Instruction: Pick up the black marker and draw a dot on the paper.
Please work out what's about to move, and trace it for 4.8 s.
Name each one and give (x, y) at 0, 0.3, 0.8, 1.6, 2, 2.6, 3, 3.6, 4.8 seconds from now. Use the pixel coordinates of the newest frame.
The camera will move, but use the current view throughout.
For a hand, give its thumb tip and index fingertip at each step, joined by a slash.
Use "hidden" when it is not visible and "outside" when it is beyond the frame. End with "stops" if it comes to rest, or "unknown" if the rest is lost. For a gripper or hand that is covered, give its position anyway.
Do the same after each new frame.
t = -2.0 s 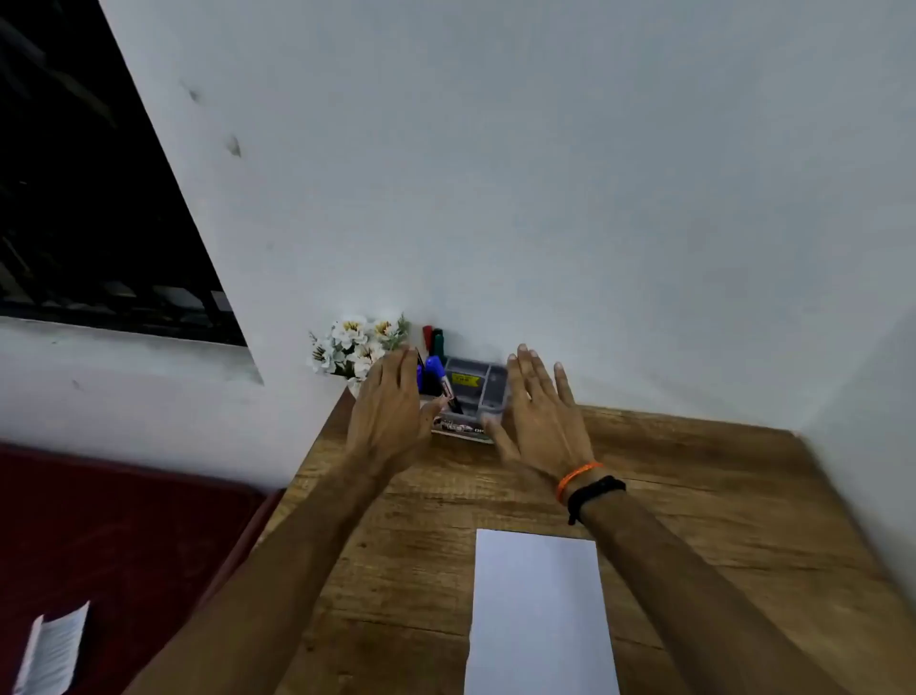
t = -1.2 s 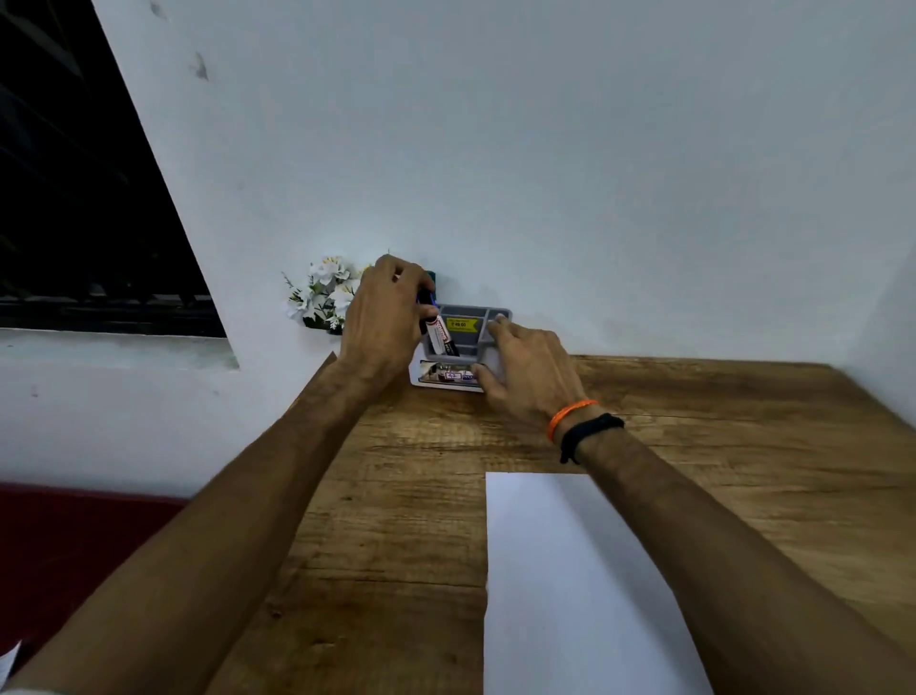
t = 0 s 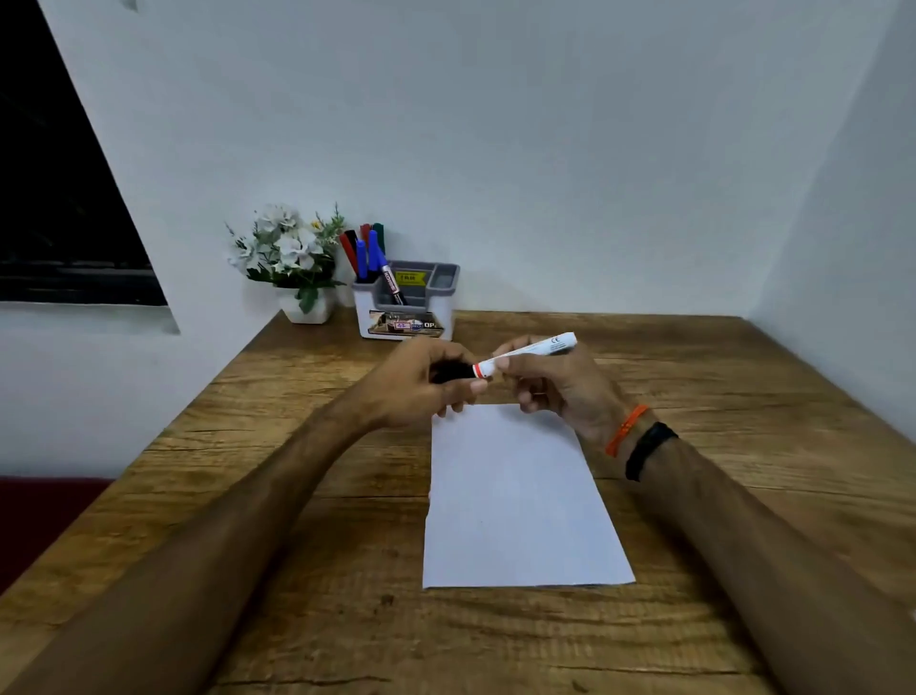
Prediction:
white marker with black cap: (508, 358) (511, 366) (510, 370) (546, 353) (515, 383) (501, 396) (468, 396) (460, 420) (457, 425)
white sheet of paper: (512, 492) (512, 492) (512, 492) (524, 490) (510, 510) (515, 483) stops
left hand: (484, 383)/(482, 381) (489, 382)/(489, 392) (486, 382)/(487, 397) (480, 441)/(486, 409) (446, 430)/(456, 422) (432, 442)/(442, 428) (420, 431)/(431, 434) (426, 433)/(446, 420) (426, 434)/(445, 419)
right hand: (493, 364)/(493, 364) (475, 366)/(487, 376) (476, 371)/(499, 382) (510, 342)/(530, 358) (480, 389)/(495, 396) (467, 407)/(478, 413) (427, 413)/(419, 417) (414, 441)/(411, 447) (414, 446)/(412, 453)

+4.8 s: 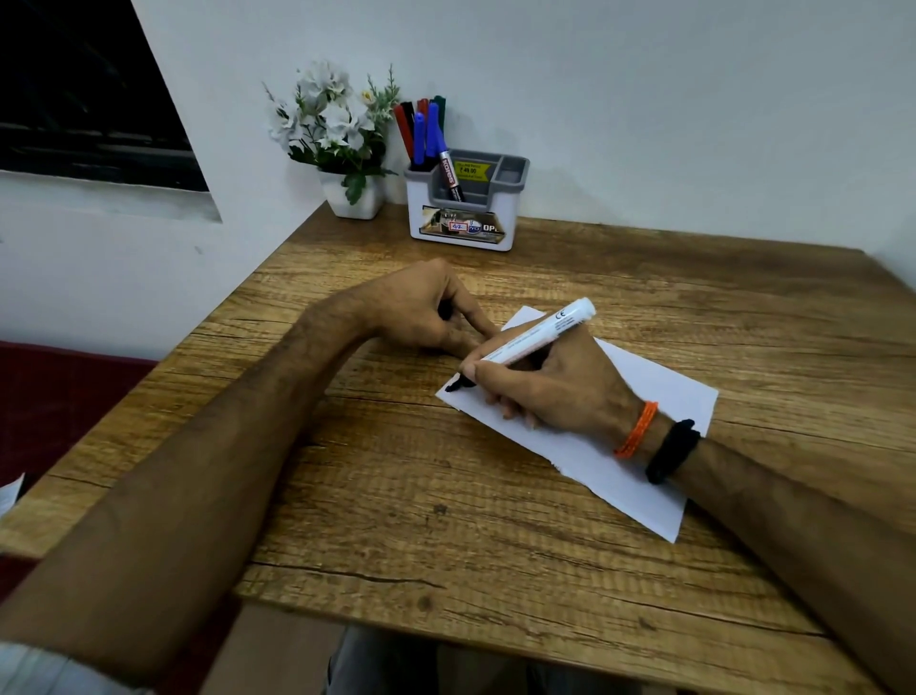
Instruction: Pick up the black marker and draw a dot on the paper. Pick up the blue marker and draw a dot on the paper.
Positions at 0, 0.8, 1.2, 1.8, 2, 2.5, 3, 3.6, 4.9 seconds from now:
white marker with black cap: (522, 342) (567, 294) (588, 277) (554, 280) (546, 280) (532, 287) (508, 252) (519, 231) (478, 155)
left hand: (483, 350)/(506, 336) (494, 329)/(520, 306) (477, 285)/(489, 281) (489, 283)/(500, 268) (480, 277)/(491, 260) (478, 276)/(488, 264) (488, 211)/(465, 178) (485, 223)/(455, 210) (467, 270)/(431, 251)
right hand: (472, 362)/(468, 368) (507, 301)/(509, 297) (551, 264)/(543, 273) (559, 267)/(537, 268) (555, 272)/(542, 270) (536, 294)/(536, 284) (521, 279)/(533, 243) (502, 257)/(520, 122) (465, 142)/(469, 115)

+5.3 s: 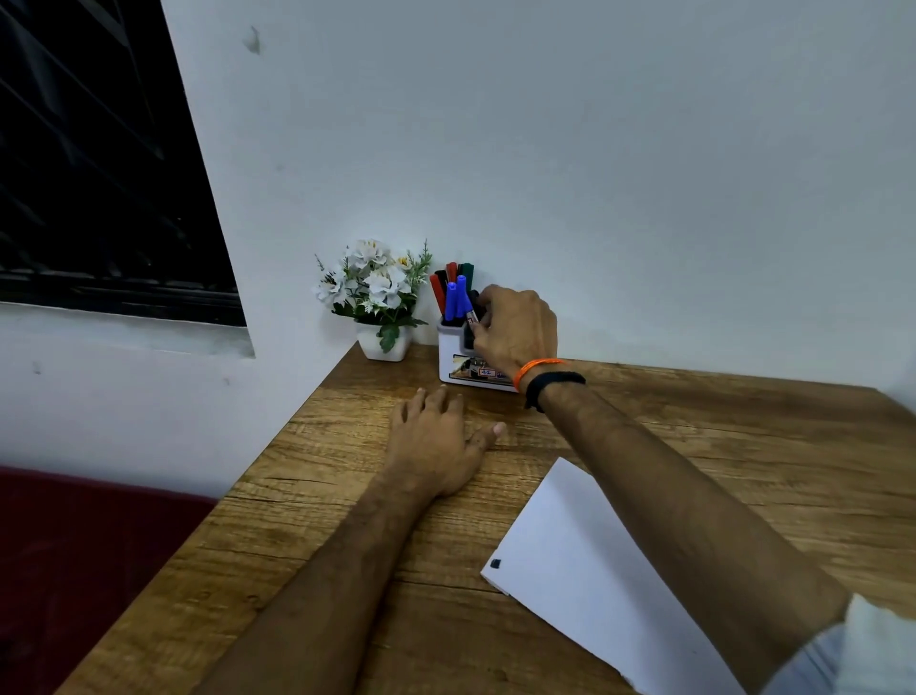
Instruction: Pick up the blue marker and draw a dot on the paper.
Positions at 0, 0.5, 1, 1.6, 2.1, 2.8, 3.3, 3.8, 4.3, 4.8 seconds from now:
thick black and silver marker with blue cap: (469, 311) (475, 313) (494, 275) (546, 418) (572, 423) (584, 429) (600, 447) (574, 463) (559, 475) (560, 476)
left hand: (499, 421)/(460, 393) (498, 420)/(459, 394) (497, 420)/(460, 393) (523, 421)/(521, 399) (555, 439)/(543, 448) (573, 450)/(563, 460) (536, 495)/(538, 498) (516, 506)/(546, 499) stops
right hand: (470, 320)/(478, 303) (468, 325)/(480, 316) (487, 288)/(498, 282) (560, 410)/(553, 414) (549, 423)/(553, 430) (547, 431)/(561, 438) (551, 459)/(523, 467) (526, 499)/(512, 502) (515, 509)/(523, 535) (514, 510)/(519, 526)

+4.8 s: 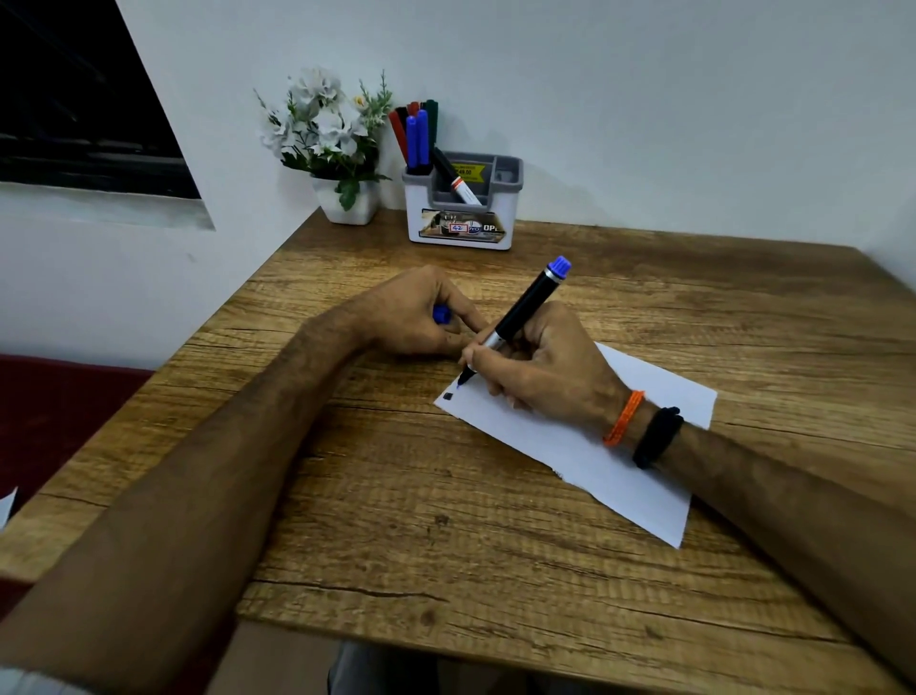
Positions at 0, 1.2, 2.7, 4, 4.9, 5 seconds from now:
thick black and silver marker with blue cap: (517, 318) (532, 299) (520, 285) (517, 178) (483, 157) (483, 156)
left hand: (473, 349)/(502, 335) (474, 352)/(498, 341) (462, 260)/(479, 251) (468, 270)/(435, 244) (463, 279)/(435, 254) (463, 279)/(435, 254)
right hand: (468, 348)/(474, 363) (480, 322)/(480, 342) (521, 291)/(515, 281) (487, 206)/(525, 79) (471, 173)/(484, 109) (473, 171)/(483, 109)

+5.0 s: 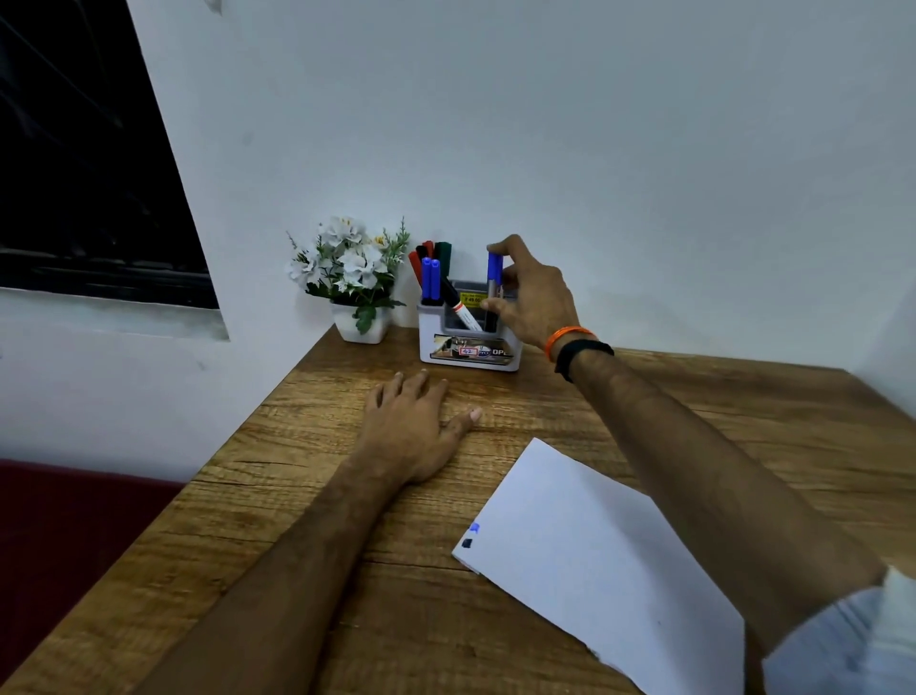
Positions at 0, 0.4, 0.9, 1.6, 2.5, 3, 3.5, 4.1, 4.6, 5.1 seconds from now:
white marker with black cap: (461, 308) (461, 308) (468, 308) (480, 309) (487, 296) (491, 304) stops
thick black and silver marker with blue cap: (492, 292) (492, 287) (464, 297) (487, 299) (500, 294) stops
slim black marker with blue cap and teal end: (435, 284) (435, 284) (435, 284) (435, 284) (435, 284) (435, 284) (460, 249) (538, 390) (569, 402) (566, 430)
left hand: (476, 407)/(446, 377) (475, 408)/(446, 379) (475, 407)/(445, 377) (475, 408)/(445, 378) (475, 407)/(445, 377) (475, 406)/(445, 377) (475, 406)/(445, 376) (502, 384)/(503, 377) (512, 422)/(516, 408) (532, 427)/(542, 443)
right hand: (484, 304)/(492, 253) (465, 302)/(484, 243) (453, 304)/(439, 264) (471, 293)/(460, 271) (489, 274)/(485, 260) (462, 274)/(469, 252) (462, 238)/(475, 226) (510, 391)/(519, 379) (550, 389)/(549, 389) (519, 407)/(534, 426)

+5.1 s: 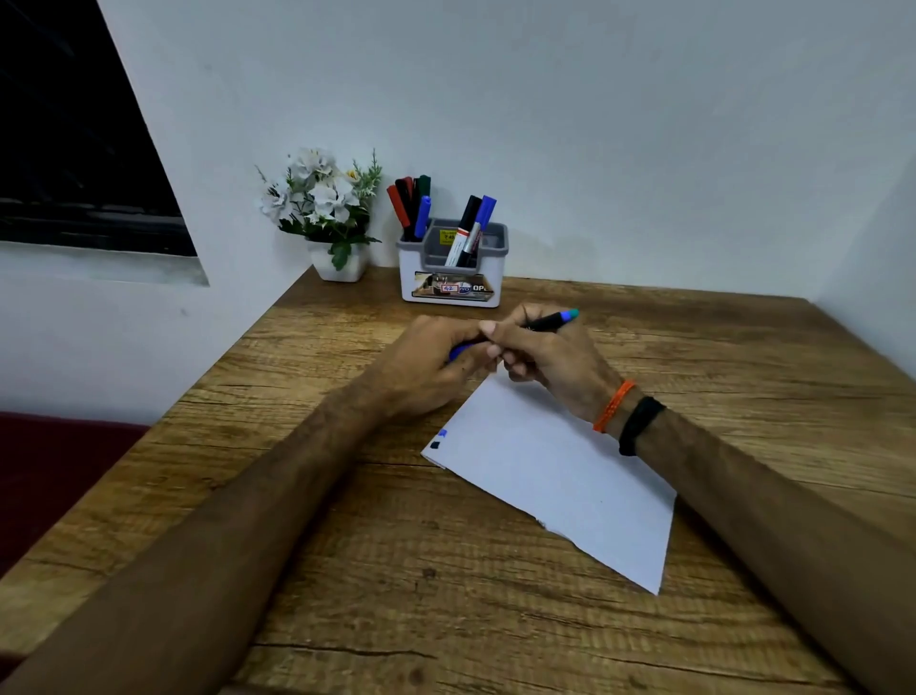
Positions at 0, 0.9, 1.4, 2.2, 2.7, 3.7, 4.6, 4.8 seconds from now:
slim black marker with blue cap and teal end: (517, 332) (550, 336) (530, 361) (508, 366) (508, 365) (508, 368) (547, 339) (562, 330)
left hand: (495, 344)/(504, 358) (477, 380)/(482, 369) (466, 398)/(487, 382) (465, 406)/(489, 385) (466, 407)/(490, 387) (464, 409)/(488, 390) (471, 381)/(483, 363) (451, 345)/(456, 332)
right hand: (483, 326)/(496, 342) (533, 330)/(486, 340) (474, 389)/(461, 392) (462, 403)/(460, 412) (461, 402)/(460, 408) (460, 399)/(457, 407) (494, 344)/(473, 358) (526, 323)/(485, 331)

